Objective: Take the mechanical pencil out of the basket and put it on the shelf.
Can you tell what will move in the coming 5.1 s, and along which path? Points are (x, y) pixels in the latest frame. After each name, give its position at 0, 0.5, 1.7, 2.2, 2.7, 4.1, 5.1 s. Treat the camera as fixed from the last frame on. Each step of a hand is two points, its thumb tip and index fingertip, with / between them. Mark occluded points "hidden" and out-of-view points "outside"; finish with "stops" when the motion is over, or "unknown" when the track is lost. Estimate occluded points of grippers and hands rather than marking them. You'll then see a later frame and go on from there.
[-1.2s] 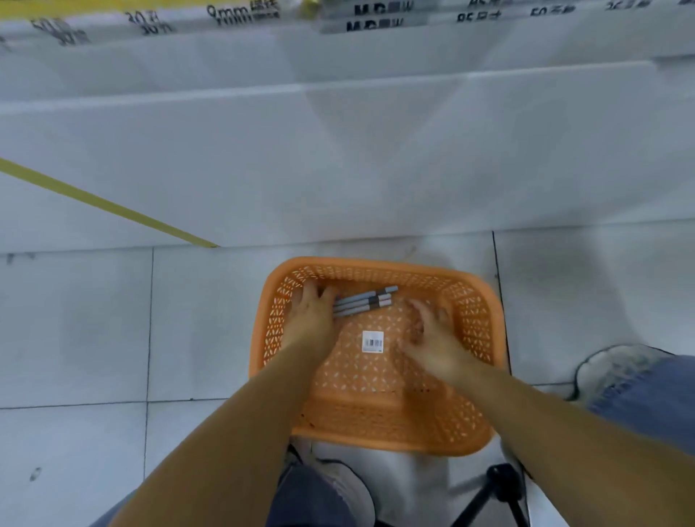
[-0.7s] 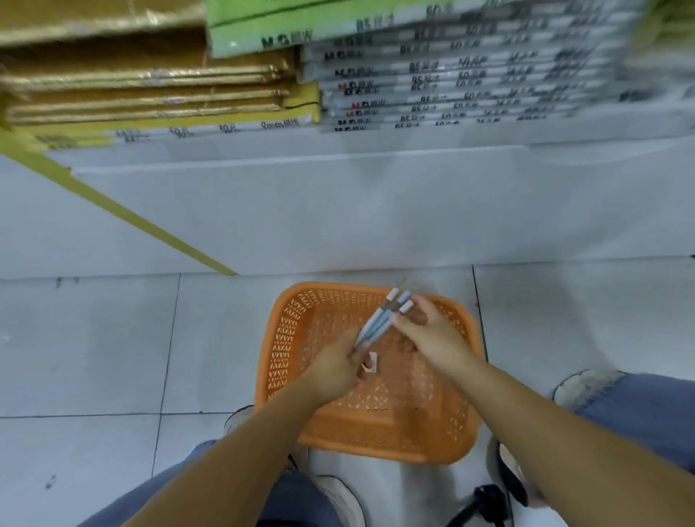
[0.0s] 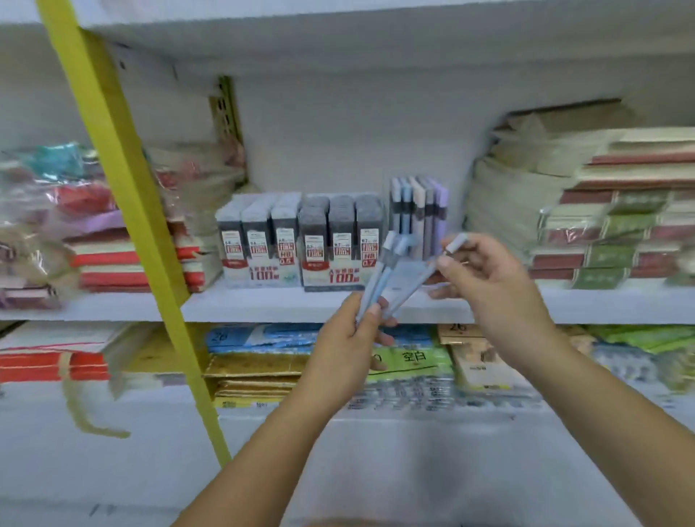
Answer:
grey mechanical pencil: (424, 277) (404, 205) hidden hidden hidden hidden hidden
light blue mechanical pencil: (387, 274) (356, 234) (379, 227) (412, 194) (405, 217) hidden hidden
grey mechanical pencil: (375, 276) (346, 237) (368, 230) (337, 232) (336, 231) (403, 216) hidden
left hand: (376, 304)/(391, 301) (353, 256)/(367, 257) (375, 253)/(394, 251) (347, 252)/(365, 256) (346, 252)/(363, 257) (384, 271)/(380, 245) (371, 249)/(364, 207)
right hand: (439, 259)/(439, 248) (402, 191)/(401, 164) (384, 202)/(384, 181) (413, 168)/(414, 149) (398, 193)/(408, 174) (399, 200)/(395, 174) (399, 214)/(408, 169)

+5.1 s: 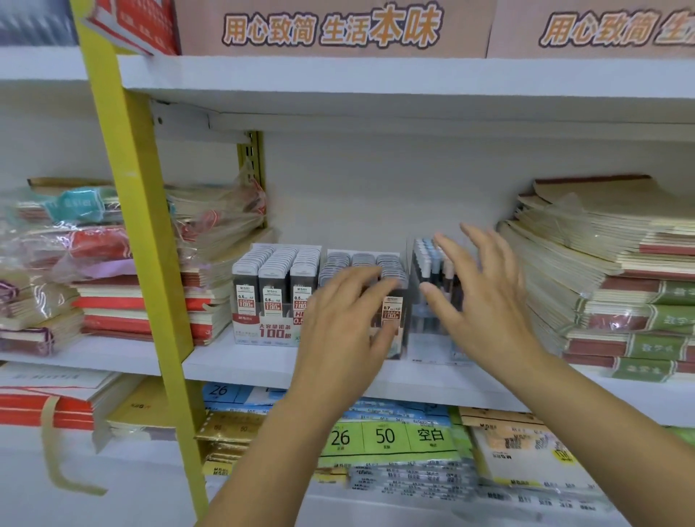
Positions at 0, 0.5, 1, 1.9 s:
left hand: (395, 318)/(390, 273) (386, 309)/(385, 267) (371, 291)/(371, 247) (282, 282)/(278, 244)
right hand: (427, 283)/(439, 236) (419, 289)/(422, 248) (414, 266)/(416, 236) (287, 285)/(291, 243)

